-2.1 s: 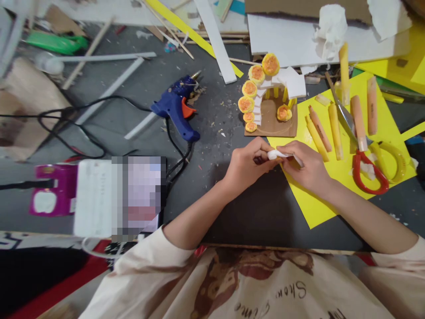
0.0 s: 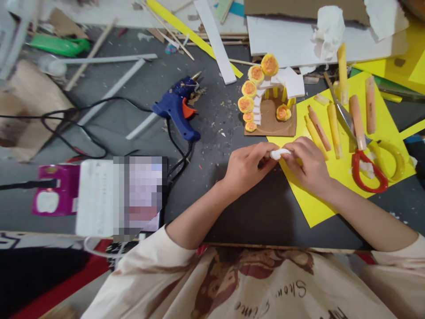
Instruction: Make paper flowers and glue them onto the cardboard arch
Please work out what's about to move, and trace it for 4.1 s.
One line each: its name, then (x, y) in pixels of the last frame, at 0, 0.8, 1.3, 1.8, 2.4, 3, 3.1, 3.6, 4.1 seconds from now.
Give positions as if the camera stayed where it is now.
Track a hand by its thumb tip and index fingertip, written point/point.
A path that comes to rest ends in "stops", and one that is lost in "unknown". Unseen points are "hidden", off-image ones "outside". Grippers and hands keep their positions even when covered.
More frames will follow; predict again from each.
left hand: (277, 156)/(277, 152) (271, 156)/(271, 153) (273, 156)/(279, 142) (273, 154)/(277, 143) (275, 154)/(280, 146) (277, 157)/(287, 148) (275, 156)/(285, 147) (277, 156)/(280, 151) (275, 155)/(283, 146)
right hand: (282, 154)/(279, 156) (277, 158)/(270, 153) (281, 155)/(274, 153) (282, 152)/(274, 138) (280, 149)/(282, 150) (284, 147)/(284, 152) (282, 149)/(283, 150) (284, 151)/(283, 157) (283, 155)/(277, 156)

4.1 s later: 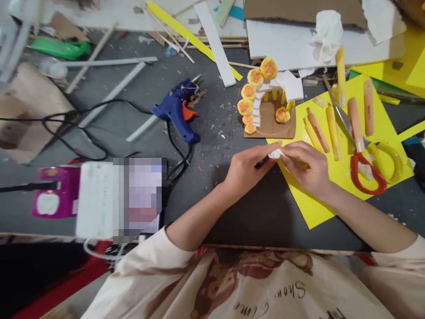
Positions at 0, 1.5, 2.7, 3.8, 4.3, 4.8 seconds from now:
left hand: (275, 157)/(282, 148) (282, 165)/(271, 164) (271, 157)/(272, 155) (280, 160)/(276, 155) (275, 161)/(279, 151) (283, 165)/(282, 155)
right hand: (282, 157)/(276, 158) (281, 168)/(271, 163) (278, 154)/(280, 160) (279, 155)/(277, 159) stops

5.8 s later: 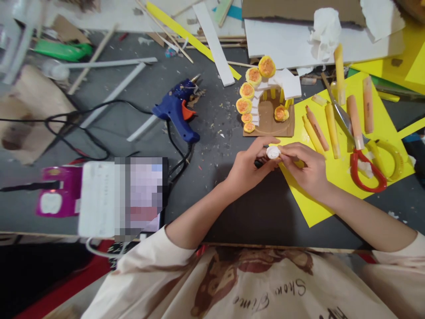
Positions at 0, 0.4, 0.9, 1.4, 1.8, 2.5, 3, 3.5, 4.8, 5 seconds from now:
left hand: (280, 160)/(279, 146) (282, 159)/(279, 149) (277, 159)/(281, 148) (280, 161)/(278, 152) (276, 159)/(282, 147) (277, 158)/(276, 151) (278, 158)/(277, 151) (282, 159)/(276, 149) (280, 153)/(276, 153) (280, 152)/(270, 155)
right hand: (281, 156)/(275, 157) (281, 154)/(277, 156) (281, 149)/(281, 157) (281, 152)/(284, 153) (280, 150)/(284, 150) (279, 152)/(280, 154) (281, 155)/(280, 156) (282, 157)/(277, 159) (277, 158)/(272, 146) (275, 158)/(271, 148)

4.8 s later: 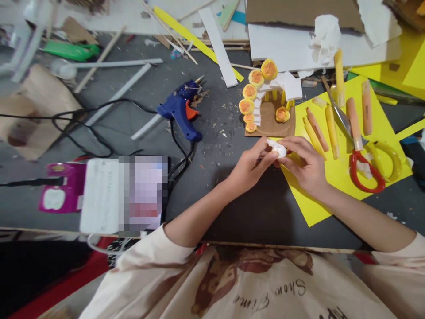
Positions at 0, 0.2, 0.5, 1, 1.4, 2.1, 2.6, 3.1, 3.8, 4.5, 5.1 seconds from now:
white tissue paper flower: (279, 150) (279, 149) (284, 145) (286, 139) (286, 139) (289, 135) (288, 135) (288, 138) (293, 137) (289, 139) (290, 140)
blue hot glue gun: (179, 106) (179, 106) (179, 106) (179, 105) (170, 83) (224, 125) (234, 133) (225, 128) (168, 100) (182, 100) (182, 100)
left hand: (281, 153)/(277, 153) (281, 152)/(271, 155) (275, 146)/(268, 150) (188, 119)/(174, 130) (174, 102)/(159, 102) (245, 140)/(234, 139) (244, 144)/(239, 138) (240, 140)/(231, 139) (187, 108)/(179, 114) (261, 132)/(272, 121) (279, 147)/(289, 146)
right hand: (278, 157)/(273, 146) (276, 157)/(272, 148) (280, 154)/(279, 144) (286, 147)/(284, 136) (286, 147)/(284, 137) (289, 140)/(288, 135) (287, 142)/(288, 136) (286, 145)/(287, 138) (296, 141)/(293, 136) (293, 144)/(289, 139) (290, 141)/(288, 145)

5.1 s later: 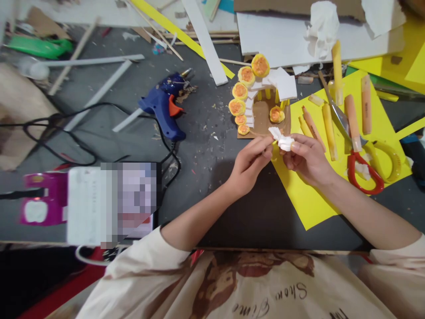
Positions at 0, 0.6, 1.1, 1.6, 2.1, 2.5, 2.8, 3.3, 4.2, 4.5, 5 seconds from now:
white tissue paper flower: (285, 143) (281, 146) (278, 147) (279, 150) (279, 152) (279, 152) (279, 152) (277, 153) (276, 148) (276, 146) (279, 150)
left hand: (274, 152)/(284, 148) (273, 159)/(283, 147) (273, 158)/(277, 146) (277, 160)/(278, 147) (275, 160)/(279, 148) (273, 159)/(280, 146) (275, 160)/(283, 145) (272, 149)/(274, 152) (270, 146)/(272, 147) (271, 149)/(263, 134) (274, 155)/(262, 127)
right hand: (285, 145)/(284, 147) (282, 145)/(282, 150) (278, 152)/(282, 153) (274, 158)/(281, 156) (273, 160)/(283, 158) (272, 161)/(283, 158) (272, 161)/(283, 158) (268, 163)/(282, 158) (272, 155)/(273, 146) (274, 155)/(276, 145) (272, 161)/(282, 148)

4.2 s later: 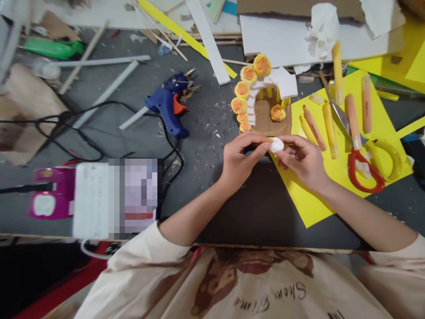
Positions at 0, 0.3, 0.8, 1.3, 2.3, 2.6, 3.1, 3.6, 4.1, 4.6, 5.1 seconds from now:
left hand: (271, 144)/(273, 144) (272, 146)/(264, 132) (274, 152)/(263, 125) (266, 156)/(271, 134) (273, 149)/(265, 128) (271, 150)/(265, 130) (265, 147)/(268, 134) (277, 157)/(282, 144) (276, 157)/(273, 145) (276, 156)/(272, 145) (273, 157)/(270, 142)
right hand: (273, 153)/(274, 144) (274, 152)/(277, 143) (273, 158)/(283, 146) (270, 158)/(280, 146) (271, 159)/(276, 147) (273, 158)/(274, 150) (281, 152)/(275, 139) (283, 153)/(277, 138) (276, 155)/(272, 142) (278, 156)/(283, 153) (273, 157)/(271, 145)

